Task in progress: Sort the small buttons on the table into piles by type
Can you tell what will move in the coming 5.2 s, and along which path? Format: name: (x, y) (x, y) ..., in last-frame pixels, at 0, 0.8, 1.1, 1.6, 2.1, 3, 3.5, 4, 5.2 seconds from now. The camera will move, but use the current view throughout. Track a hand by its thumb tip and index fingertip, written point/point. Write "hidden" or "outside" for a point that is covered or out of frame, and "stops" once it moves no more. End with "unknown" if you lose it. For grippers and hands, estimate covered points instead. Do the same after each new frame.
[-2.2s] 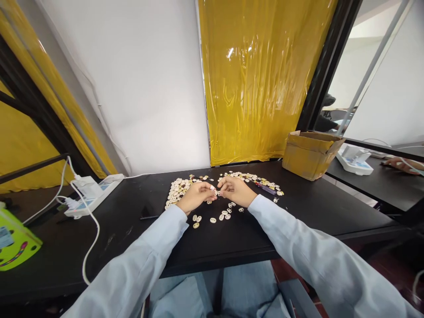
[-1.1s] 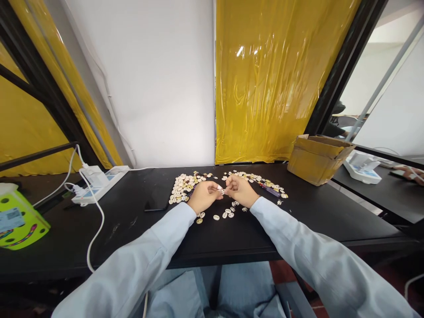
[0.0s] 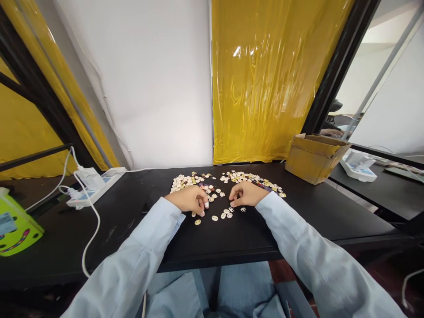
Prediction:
left hand: (204, 218)/(208, 210) (203, 213)/(208, 207) (208, 205)/(211, 199) (220, 195)/(219, 183) (219, 196)/(222, 183) (221, 193)/(216, 180) (221, 193)/(216, 180) (207, 196)/(206, 191) (217, 197)/(215, 193)
right hand: (232, 206)/(231, 202) (228, 193)/(229, 191) (224, 192)/(226, 190) (219, 188)/(220, 188) (221, 191)/(220, 192) (220, 191)/(220, 190) (219, 192)/(220, 192) (227, 194)/(225, 194) (218, 195)/(219, 191)

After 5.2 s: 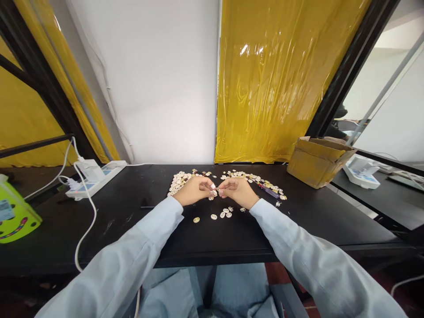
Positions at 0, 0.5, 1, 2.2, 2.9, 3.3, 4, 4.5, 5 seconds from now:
cream round button: (213, 216) (213, 216) (213, 216) (213, 216) (213, 216) (213, 216) (216, 201) (215, 185) (216, 186)
white dark-patterned button: (231, 209) (231, 209) (231, 209) (231, 209) (231, 209) (231, 209) (226, 197) (220, 186) (218, 187)
left hand: (217, 195)/(215, 191) (217, 193)/(216, 188) (218, 192)/(215, 187) (219, 190)/(215, 186) (211, 191)/(211, 190) (210, 196)/(211, 194) (216, 206)/(220, 202) (220, 191)/(217, 187) (221, 188)/(216, 186)
right hand: (218, 193)/(219, 190) (217, 189)/(217, 187) (217, 191)/(222, 190) (217, 192)/(222, 191) (219, 201)/(222, 196) (223, 203)/(225, 203) (226, 202)/(225, 198) (220, 188)/(223, 185) (218, 188)/(219, 186)

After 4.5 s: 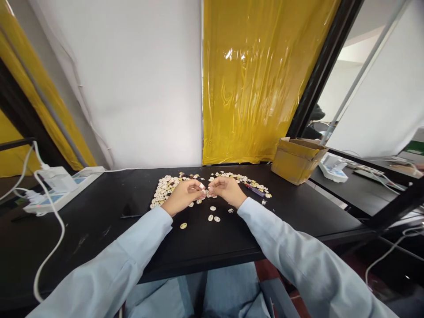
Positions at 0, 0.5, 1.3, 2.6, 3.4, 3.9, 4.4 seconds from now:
right hand: (209, 191)/(211, 188) (206, 191)/(208, 189) (211, 198)/(211, 196) (233, 208)/(232, 203) (210, 199)/(212, 196) (208, 199)/(212, 195) (228, 215)/(227, 207)

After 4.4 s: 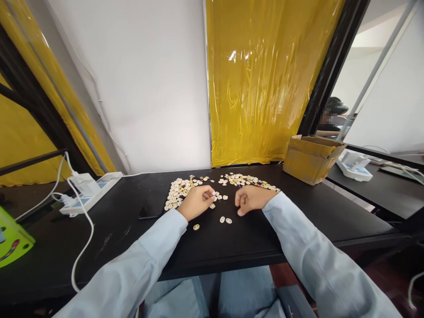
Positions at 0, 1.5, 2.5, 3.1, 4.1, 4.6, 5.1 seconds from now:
white round button: (222, 219) (220, 193) hidden hidden hidden hidden hidden
white patterned button: (229, 221) (229, 221) (229, 221) (222, 204) hidden hidden hidden
left hand: (215, 199)/(215, 198) (218, 194)/(215, 188) (216, 195)/(215, 194) (199, 232)/(199, 226) (208, 200)/(206, 196) (198, 188)/(198, 189) (203, 192)/(203, 188)
right hand: (239, 216)/(238, 208) (219, 194)/(222, 195) (219, 202)/(223, 202) (221, 209)/(223, 206) (256, 188)/(252, 192) (244, 196)/(237, 195) (248, 191)/(246, 191)

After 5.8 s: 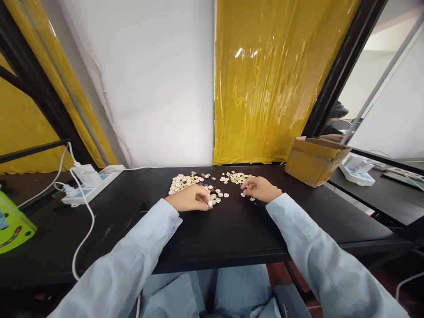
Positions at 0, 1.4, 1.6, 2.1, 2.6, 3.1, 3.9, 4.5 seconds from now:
left hand: (210, 210)/(212, 208) (210, 188)/(210, 186) (211, 193)/(211, 189) (209, 183)/(206, 180) (214, 187)/(211, 185) stops
right hand: (244, 193)/(242, 191) (208, 188)/(209, 187) (208, 187)/(211, 186) (212, 188)/(213, 186) stops

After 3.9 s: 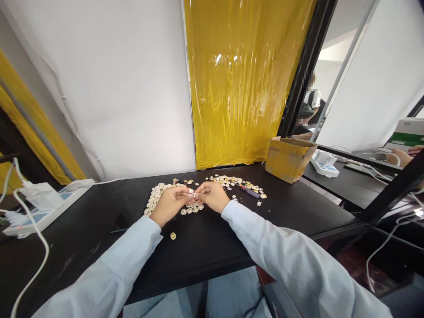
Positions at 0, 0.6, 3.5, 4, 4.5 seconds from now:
right hand: (195, 197)/(196, 195) (193, 196)/(196, 193) (220, 183)/(219, 183) (211, 191)/(212, 186) (240, 188)/(244, 188)

